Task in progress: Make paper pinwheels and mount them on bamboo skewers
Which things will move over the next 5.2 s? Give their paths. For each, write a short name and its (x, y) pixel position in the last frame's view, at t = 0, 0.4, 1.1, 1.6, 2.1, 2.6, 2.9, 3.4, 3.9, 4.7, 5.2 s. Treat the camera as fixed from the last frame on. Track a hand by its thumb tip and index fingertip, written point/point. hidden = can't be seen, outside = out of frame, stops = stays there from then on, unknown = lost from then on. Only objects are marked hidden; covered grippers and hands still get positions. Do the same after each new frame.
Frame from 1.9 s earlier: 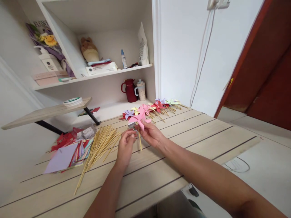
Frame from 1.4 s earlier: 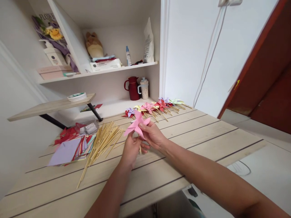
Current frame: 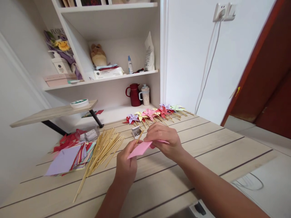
bamboo skewer: (139, 139) (139, 138) (138, 138) (138, 138) (142, 141) (142, 140) (130, 133) (144, 141) stops
left hand: (137, 150)/(143, 142) (133, 148)/(141, 138) (129, 148)/(138, 137) (135, 150)/(141, 147) (137, 151)/(143, 145) (138, 151)/(146, 148) (130, 141)/(136, 143) (138, 150)/(145, 147) (138, 150)/(144, 144) stops
right hand: (148, 139)/(143, 144) (148, 139)/(147, 142) (149, 140)/(147, 142) (147, 144)/(146, 144) (148, 144)/(146, 144) (147, 145)/(146, 144) (146, 150)/(145, 148) (148, 146)/(144, 148) stops

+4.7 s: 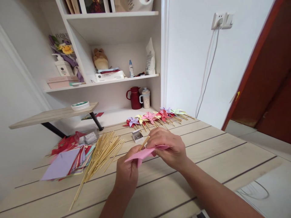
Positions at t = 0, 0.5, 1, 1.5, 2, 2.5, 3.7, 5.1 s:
left hand: (137, 156)/(146, 147) (137, 156)/(146, 147) (137, 156)/(146, 147) (136, 156)/(145, 148) (138, 155)/(148, 155) (138, 155)/(148, 149) (138, 156)/(143, 169) (138, 151)/(146, 156)

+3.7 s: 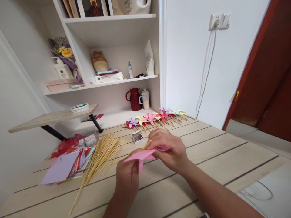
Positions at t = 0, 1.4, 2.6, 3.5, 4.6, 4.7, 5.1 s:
left hand: (138, 158)/(143, 172) (138, 153)/(146, 159) (137, 155)/(147, 158) (137, 156)/(143, 168) (137, 156)/(141, 171) (137, 156)/(142, 168) (137, 156)/(146, 157)

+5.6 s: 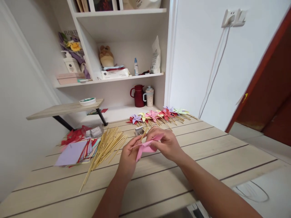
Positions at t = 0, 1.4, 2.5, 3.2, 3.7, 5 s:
bamboo skewer: (143, 136) (148, 140) (148, 139) (150, 140) (149, 144) (143, 141)
left hand: (141, 141)/(145, 136) (142, 148)/(149, 146) (139, 148)/(147, 147) (140, 150)/(144, 153) (139, 151)/(144, 147) (139, 147)/(142, 139)
right hand: (147, 141)/(147, 144) (152, 141)/(150, 143) (151, 140)/(150, 144) (152, 144)/(151, 145) (152, 147)/(154, 132) (152, 140)/(163, 124)

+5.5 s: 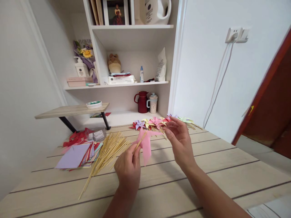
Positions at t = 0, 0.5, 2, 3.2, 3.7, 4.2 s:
pink paper pinwheel: (145, 139) (143, 138) (133, 140) (142, 130) (145, 127) (156, 119)
bamboo skewer: (140, 142) (137, 144) (136, 157) (144, 145) (147, 142) (158, 130)
left hand: (138, 148)/(137, 144) (137, 148)/(136, 145) (138, 144)/(138, 150) (134, 166)/(131, 162) unknown
right hand: (167, 130)/(170, 118) (161, 132)/(162, 123) (135, 159)/(139, 162) (141, 149)/(145, 152) (144, 148)/(149, 150) (152, 131)/(157, 133)

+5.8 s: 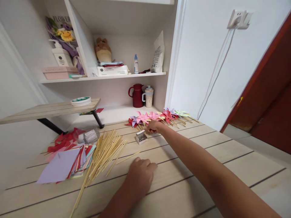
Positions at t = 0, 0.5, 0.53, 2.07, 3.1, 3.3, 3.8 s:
pink paper pinwheel: (143, 118) hidden hidden (139, 124) stops
left hand: (146, 172)/(155, 171) (146, 172)/(155, 170) (146, 172)/(155, 170) (147, 171)/(156, 169) (137, 164)/(144, 158) (115, 169)/(126, 161) (65, 184)/(69, 155)

